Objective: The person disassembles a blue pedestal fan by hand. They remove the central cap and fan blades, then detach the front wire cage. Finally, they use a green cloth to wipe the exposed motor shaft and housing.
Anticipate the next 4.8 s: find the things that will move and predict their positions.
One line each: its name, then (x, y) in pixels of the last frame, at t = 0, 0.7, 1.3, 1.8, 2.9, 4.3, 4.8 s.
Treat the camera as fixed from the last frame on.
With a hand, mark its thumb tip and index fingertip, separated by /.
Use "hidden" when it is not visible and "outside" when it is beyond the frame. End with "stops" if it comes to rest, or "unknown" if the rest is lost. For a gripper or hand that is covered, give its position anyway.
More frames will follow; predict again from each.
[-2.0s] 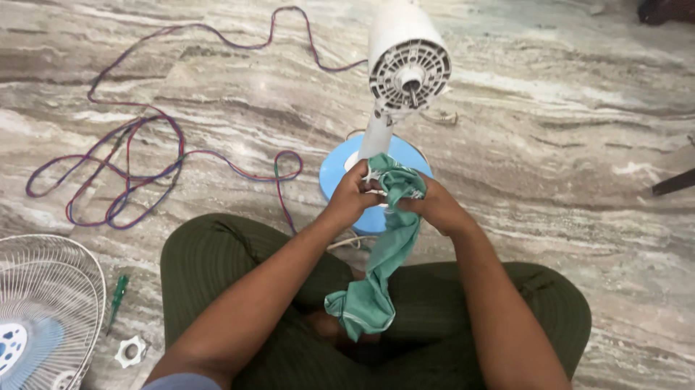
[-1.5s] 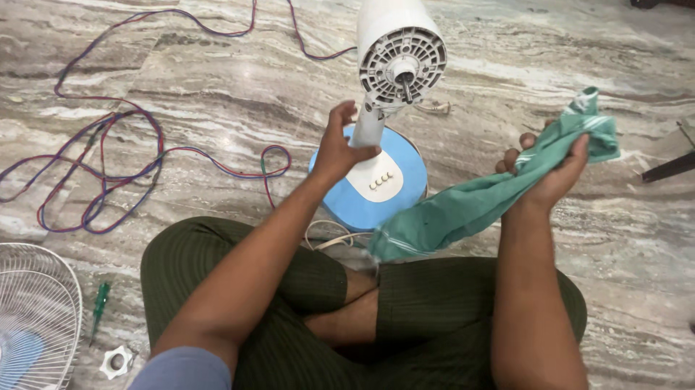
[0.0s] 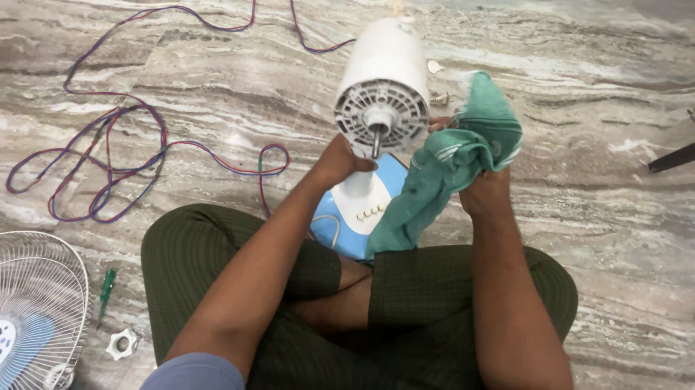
green cloth: (447, 163) (369, 205) (359, 246) (352, 237) (356, 235) (344, 223) (335, 215)
white fan body with blue base: (372, 146) (380, 139) (380, 139) (380, 139) (380, 139) (395, 139) (389, 131)
left hand: (375, 168)/(374, 144) (380, 157)/(381, 148) (388, 200)/(375, 111) (387, 171)/(385, 156) (385, 162)/(381, 155) (384, 100)/(381, 93) (386, 99)/(381, 93)
right hand: (457, 146)/(458, 120) (365, 229)/(360, 183) (385, 191)/(378, 157) (404, 171)/(401, 166) (398, 168)/(400, 168) (405, 106)/(414, 71) (400, 122)/(411, 70)

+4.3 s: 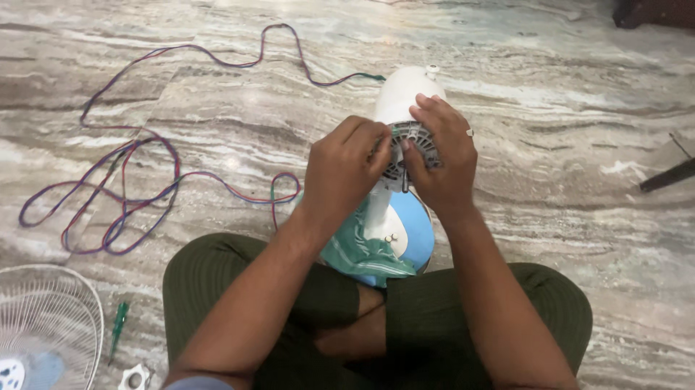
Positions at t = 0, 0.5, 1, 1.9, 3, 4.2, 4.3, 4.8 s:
green cloth: (356, 249) (347, 242) (344, 246) (342, 250) (340, 238) stops
white fan body with blue base: (400, 171) (394, 165) (384, 168) (379, 170) stops
left hand: (388, 137)/(386, 131) (389, 136)/(385, 131) (377, 145)/(391, 124) (381, 136)/(387, 121) (373, 129)/(379, 115) (374, 117)/(366, 109) (382, 119)/(377, 116) (380, 111)/(369, 113)
right hand: (407, 141)/(413, 111) (402, 155)/(411, 111) (395, 157)/(405, 109) (400, 154)/(405, 112) (393, 154)/(404, 106) (391, 153)/(400, 107) (389, 155)/(400, 109) (410, 165)/(398, 107)

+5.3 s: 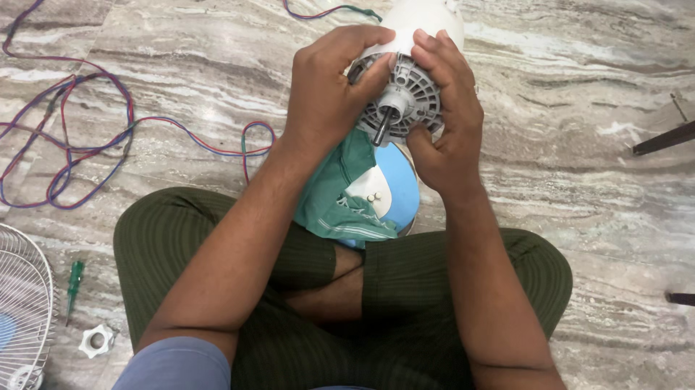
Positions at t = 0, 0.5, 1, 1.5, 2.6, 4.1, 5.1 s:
green cloth: (337, 195) (333, 199) (338, 209) (338, 206) (338, 212) (338, 207) (324, 187)
left hand: (393, 55)/(389, 29) (383, 67)/(385, 36) (388, 89)/(384, 68) (385, 79)/(392, 66) (377, 97)/(391, 69) (367, 91)/(381, 63) (335, 85)/(347, 67)
right hand: (419, 124)/(415, 53) (417, 115)/(416, 57) (415, 117)/(415, 59) (414, 126)/(411, 64) (408, 131)/(407, 66) (408, 135)/(423, 63) (414, 126)/(434, 60)

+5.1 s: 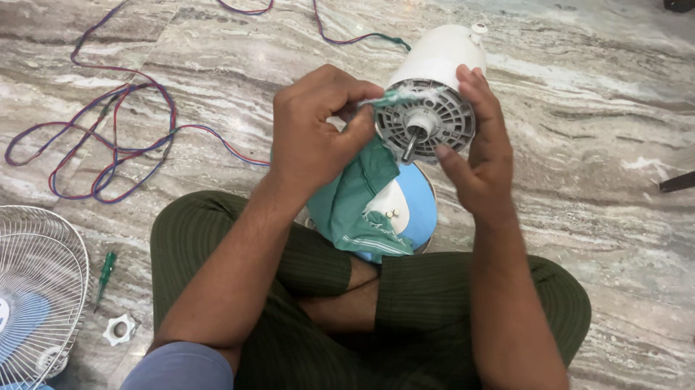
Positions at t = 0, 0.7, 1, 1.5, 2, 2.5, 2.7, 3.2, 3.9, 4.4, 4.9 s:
green cloth: (350, 200) (366, 232) (369, 234) (365, 231) (347, 207) (350, 223) (352, 224) (357, 226) (356, 224) stops
white fan body with blue base: (408, 146) (419, 127) (419, 127) (419, 127) (419, 127) (406, 144) stops
left hand: (367, 105)/(380, 88) (417, 163)/(423, 147) (440, 178)/(438, 144) (403, 146)/(427, 131) (377, 103)/(375, 88) (385, 104)/(376, 100) (387, 103)/(378, 102) (391, 104)/(391, 100) (390, 103)/(394, 93) (385, 107)/(384, 98) (378, 109)/(385, 94)
right hand: (440, 146)/(464, 85) (432, 159)/(443, 149) (441, 155)/(446, 143) (447, 176)/(466, 118) (439, 141)/(472, 95) (422, 147)/(468, 93) (420, 148)/(468, 93) (422, 155)/(470, 94) (426, 159)/(470, 94) (420, 160)/(461, 93) (421, 165)/(462, 94)

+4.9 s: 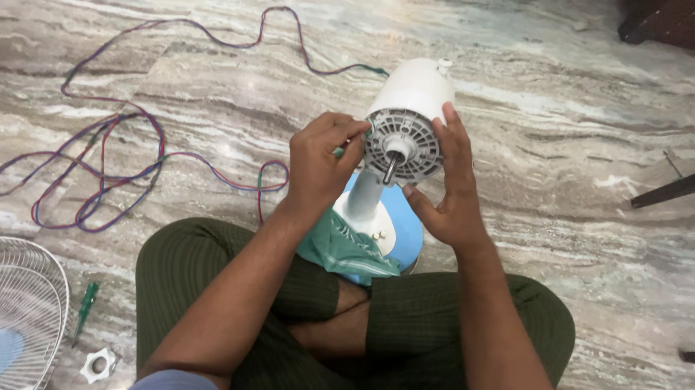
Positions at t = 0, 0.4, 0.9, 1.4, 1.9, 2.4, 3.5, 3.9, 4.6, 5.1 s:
green cloth: (337, 247) (334, 245) (334, 245) (340, 248) (338, 244) (340, 244) (339, 244) (327, 218) (324, 235) (332, 234)
left hand: (359, 135)/(366, 122) (363, 133)/(360, 113) (364, 130)/(363, 118) (368, 131)/(367, 122) (362, 125)/(360, 116) (367, 130)/(365, 122) (360, 134)/(359, 124) (334, 115)/(333, 111) (349, 160)/(350, 152) (358, 137)/(345, 139)

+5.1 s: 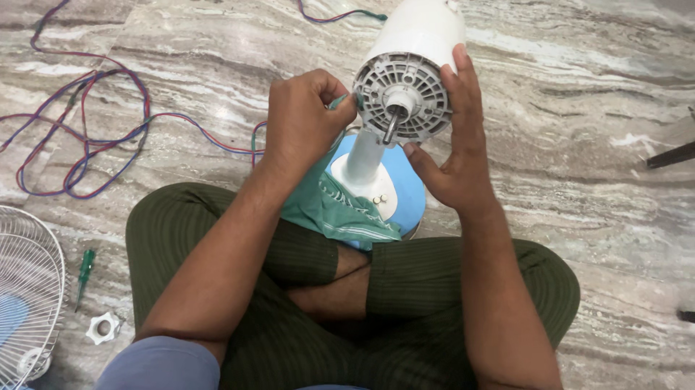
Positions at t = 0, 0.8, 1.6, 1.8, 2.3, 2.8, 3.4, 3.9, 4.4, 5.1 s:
green cloth: (329, 204) (326, 203) (341, 214) (323, 201) (338, 212) (339, 210) (335, 205) (339, 210) (332, 205) (339, 209)
left hand: (356, 98)/(342, 100) (357, 132)/(361, 113) (395, 155)/(396, 141) (364, 107)/(361, 101) (363, 102)/(352, 110) (377, 104)/(365, 106) (362, 105)/(355, 85) (365, 98)/(359, 95) (361, 105)/(361, 98) (364, 96)/(365, 88)
right hand: (402, 144)/(447, 79) (395, 159)/(423, 115) (415, 160)/(409, 158) (442, 133)/(439, 127) (392, 135)/(420, 90) (385, 141)/(413, 98) (386, 143)/(408, 98) (390, 141)/(409, 100) stops

